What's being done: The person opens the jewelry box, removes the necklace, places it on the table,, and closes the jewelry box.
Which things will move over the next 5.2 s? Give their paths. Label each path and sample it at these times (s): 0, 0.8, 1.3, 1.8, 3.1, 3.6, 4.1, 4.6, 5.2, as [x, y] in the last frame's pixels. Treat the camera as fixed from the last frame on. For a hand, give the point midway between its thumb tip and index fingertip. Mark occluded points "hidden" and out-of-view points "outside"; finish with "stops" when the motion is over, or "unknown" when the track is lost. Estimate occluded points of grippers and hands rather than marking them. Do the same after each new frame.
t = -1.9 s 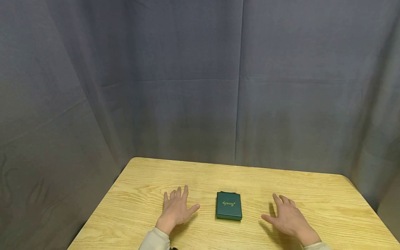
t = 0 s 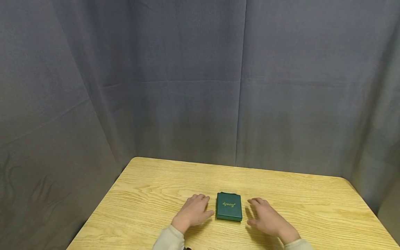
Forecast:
left hand: [212, 200] [220, 199] [225, 201] [226, 201] [225, 203] [225, 206] stops
right hand: [244, 206] [237, 205] [233, 203] [231, 201] [231, 205] [231, 207] stops

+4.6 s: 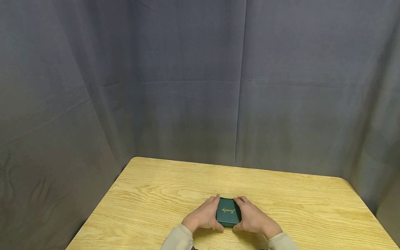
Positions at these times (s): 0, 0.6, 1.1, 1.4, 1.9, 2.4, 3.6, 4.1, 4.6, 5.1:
left hand: [222, 206] [222, 206] [221, 205] [221, 204] [222, 204] [222, 202] [221, 197] stops

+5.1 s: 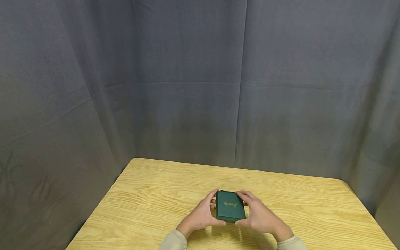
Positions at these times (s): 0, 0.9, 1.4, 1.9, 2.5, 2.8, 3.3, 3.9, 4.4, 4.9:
green jewelry box base with black lining: [230, 221] [230, 221] [229, 221] [229, 221] [229, 221] [229, 221] [227, 221] [218, 211] stops

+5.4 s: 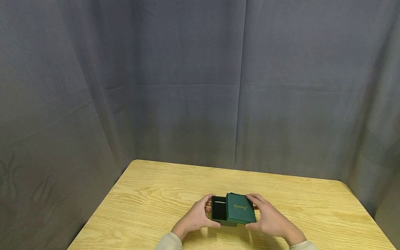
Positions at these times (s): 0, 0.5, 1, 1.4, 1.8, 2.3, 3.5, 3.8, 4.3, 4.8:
green jewelry box lid with gold lettering: [240, 208] [242, 209] [244, 209] [247, 209] [248, 210] [251, 211] [263, 217] [265, 217] [268, 218] [271, 219]
thin silver necklace: [221, 202] [220, 203] [220, 203] [220, 203] [220, 203] [219, 203] [215, 205] stops
right hand: [242, 204] [244, 205] [246, 205] [249, 205] [250, 206] [253, 207] [264, 213] [266, 214] [269, 215] [270, 215]

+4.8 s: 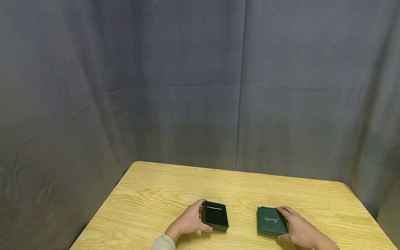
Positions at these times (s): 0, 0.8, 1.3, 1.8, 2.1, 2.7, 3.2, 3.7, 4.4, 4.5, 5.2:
right hand: [272, 217] [275, 218] [276, 219] [277, 220] [276, 220] [277, 220] [276, 220] [270, 211] [256, 209] [254, 208] [239, 209]

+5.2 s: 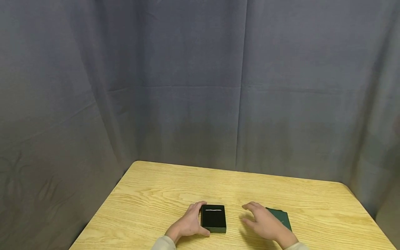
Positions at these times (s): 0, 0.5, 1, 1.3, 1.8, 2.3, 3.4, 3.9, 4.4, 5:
right hand: [239, 208] [230, 209] [221, 210] [219, 211] [219, 211] [219, 208] [220, 206] [220, 206] [219, 205] [218, 202]

